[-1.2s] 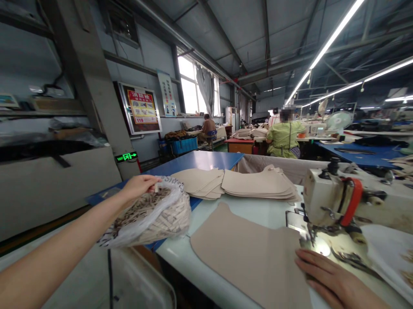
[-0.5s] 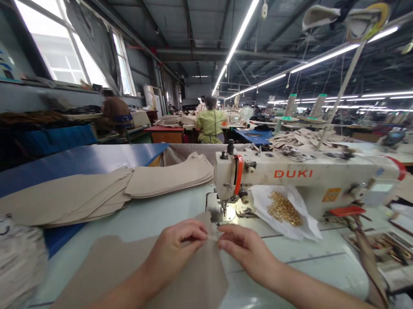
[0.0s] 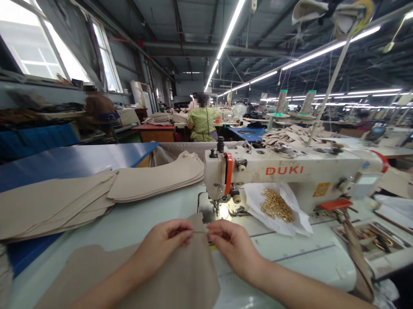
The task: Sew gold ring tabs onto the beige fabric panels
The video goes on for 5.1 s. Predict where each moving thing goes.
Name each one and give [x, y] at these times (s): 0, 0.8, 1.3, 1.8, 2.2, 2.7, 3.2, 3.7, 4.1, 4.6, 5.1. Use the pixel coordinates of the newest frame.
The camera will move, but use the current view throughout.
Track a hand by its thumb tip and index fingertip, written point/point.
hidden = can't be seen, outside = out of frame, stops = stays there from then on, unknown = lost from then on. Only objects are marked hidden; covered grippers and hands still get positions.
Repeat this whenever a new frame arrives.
small beige fabric tab: [200, 232] [202, 215] [203, 216] [202, 215] [207, 229] [204, 227] [204, 225] [204, 228] [205, 231] stops
gold metal ring: hidden hidden hidden [261, 195] [237, 215] [209, 226] [209, 224] [209, 226] [210, 230] [209, 230] [204, 231]
left hand: [191, 232]/[192, 234] [200, 218]/[199, 221] [199, 217]/[199, 220] [200, 218]/[199, 220] [202, 231]/[203, 234] [200, 230]/[201, 232] [202, 228]/[201, 231] [203, 230]/[202, 231] [204, 234]/[202, 235] [203, 232]/[202, 233] [207, 229]/[202, 233]
right hand: [205, 241]/[203, 233] [254, 213]/[245, 209] [257, 197]/[257, 192] [264, 197]/[258, 197] [245, 219]/[241, 220] [210, 233]/[211, 224] [209, 228]/[209, 225] [209, 225]/[210, 228] [210, 230]/[212, 229] [211, 232]/[208, 228] [205, 230]/[208, 233]

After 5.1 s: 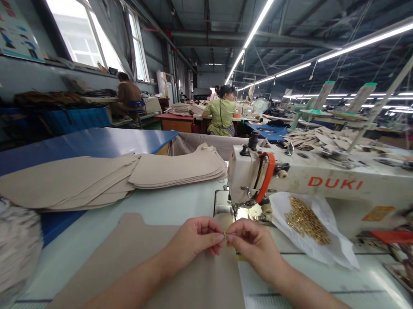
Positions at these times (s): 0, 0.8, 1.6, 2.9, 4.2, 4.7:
beige fabric panel: [159, 264] [159, 264] [159, 264] [159, 264] [158, 269] [156, 275]
small beige fabric tab: [225, 237] [221, 239] [225, 234] [226, 235] [233, 238] [228, 233]
left hand: [229, 237]/[222, 239] [221, 241]/[218, 240] [224, 237]/[219, 235] [226, 238]/[226, 240] [220, 235]/[223, 222] [217, 247]/[222, 225]
right hand: [227, 237]/[229, 239] [221, 249]/[222, 237] [229, 234]/[229, 242] [229, 237]/[229, 246] [236, 242]/[239, 243] [230, 236]/[232, 240]

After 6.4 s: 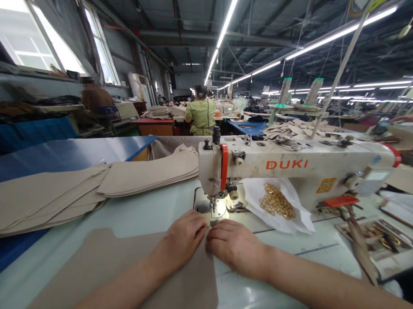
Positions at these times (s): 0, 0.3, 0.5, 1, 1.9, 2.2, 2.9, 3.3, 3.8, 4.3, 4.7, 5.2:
beige fabric panel: [129, 273] [132, 268] [134, 266] [134, 268] [135, 268] [132, 273] [142, 262] [155, 242] [159, 233] [158, 236] [154, 243] [156, 238]
small beige fabric tab: [207, 227] [208, 225] [208, 225] [208, 225] [209, 224] [207, 225] [212, 218] [214, 210] stops
left hand: [205, 225]/[206, 234] [206, 225]/[206, 235] [207, 224]/[208, 233] [208, 224]/[209, 232] [208, 224]/[208, 233] [206, 225]/[208, 233] [210, 223]/[216, 225] [213, 212]/[218, 213] [213, 208]/[217, 211] [212, 209]/[217, 210] [210, 214]/[215, 210] [210, 217]/[216, 212]
right hand: [209, 251]/[210, 253] [210, 249]/[209, 255] [210, 249]/[209, 255] [211, 248]/[209, 253] [212, 249]/[208, 252] [211, 244]/[207, 243] [213, 238]/[214, 237] [217, 227]/[216, 224] [218, 222]/[217, 221] [218, 223]/[216, 221] [216, 230]/[215, 227] [216, 229]/[214, 227]

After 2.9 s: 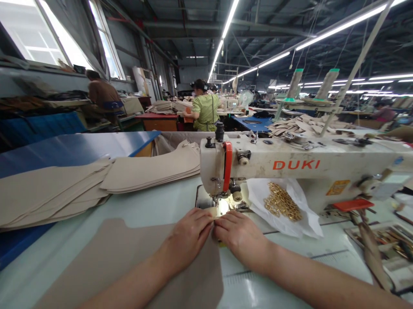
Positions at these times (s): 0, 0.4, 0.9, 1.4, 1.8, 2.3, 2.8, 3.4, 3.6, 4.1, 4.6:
beige fabric panel: [141, 264] [157, 239] [162, 229] [160, 233] [154, 243] [157, 237] [159, 235] [157, 238] [139, 249] outside hidden
small beige fabric tab: [214, 218] [216, 209] [216, 207] [216, 206] [215, 209] [214, 209] [214, 206] [214, 208] [210, 213] [200, 224] hidden
left hand: [212, 224]/[217, 225] [214, 212]/[220, 213] [214, 208]/[219, 210] [214, 208]/[219, 210] [211, 213]/[217, 210] [211, 217]/[218, 212] [211, 214]/[216, 207] [212, 212]/[217, 206] [205, 222]/[213, 213] [183, 293]/[184, 239] [26, 187]/[60, 155]
right hand: [214, 238]/[215, 237] [218, 227]/[218, 224] [220, 222]/[219, 221] [219, 222]/[217, 220] [218, 230]/[216, 227] [217, 229]/[215, 227] [216, 225]/[213, 222] [216, 224]/[213, 221] [212, 234]/[209, 232] [207, 249]/[202, 247] [208, 248]/[198, 247]

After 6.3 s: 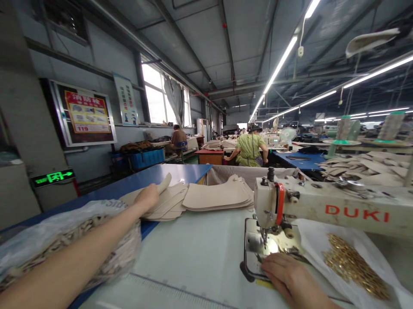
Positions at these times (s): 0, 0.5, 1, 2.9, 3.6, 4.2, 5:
beige fabric panel: [147, 192] [170, 204] [201, 274] [209, 251] stops
small beige fabric tab: hidden hidden hidden hidden [104, 204] [261, 267] [258, 255]
left hand: [165, 191]/[162, 188] [184, 208]/[191, 206] [241, 256]/[242, 242] [101, 224]/[98, 235] [106, 200]/[111, 205] [261, 270]/[267, 280] [254, 255]/[260, 264]
right hand: [268, 272]/[260, 274] [269, 272]/[261, 275] [267, 271]/[261, 276] [265, 303]/[252, 292] [264, 300]/[253, 293] [269, 270]/[260, 254] [266, 263]/[258, 265]

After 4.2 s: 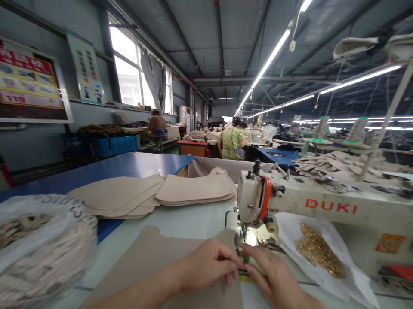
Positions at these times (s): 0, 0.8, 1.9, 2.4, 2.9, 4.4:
small beige fabric tab: [241, 264] [238, 251] [237, 238] [238, 237] [242, 245] [242, 248]
gold metal ring: hidden hidden hidden [291, 236] [255, 250] [246, 250]
left hand: [240, 268]/[246, 278] [234, 252]/[240, 260] [234, 238]/[235, 239] [236, 241]/[238, 243] [236, 248]/[239, 252] [236, 247]/[239, 251]
right hand: [248, 266]/[240, 251] [245, 259]/[237, 261] [297, 235]/[297, 240] [286, 237]/[286, 237] [256, 252]/[255, 252] [246, 248]/[245, 251]

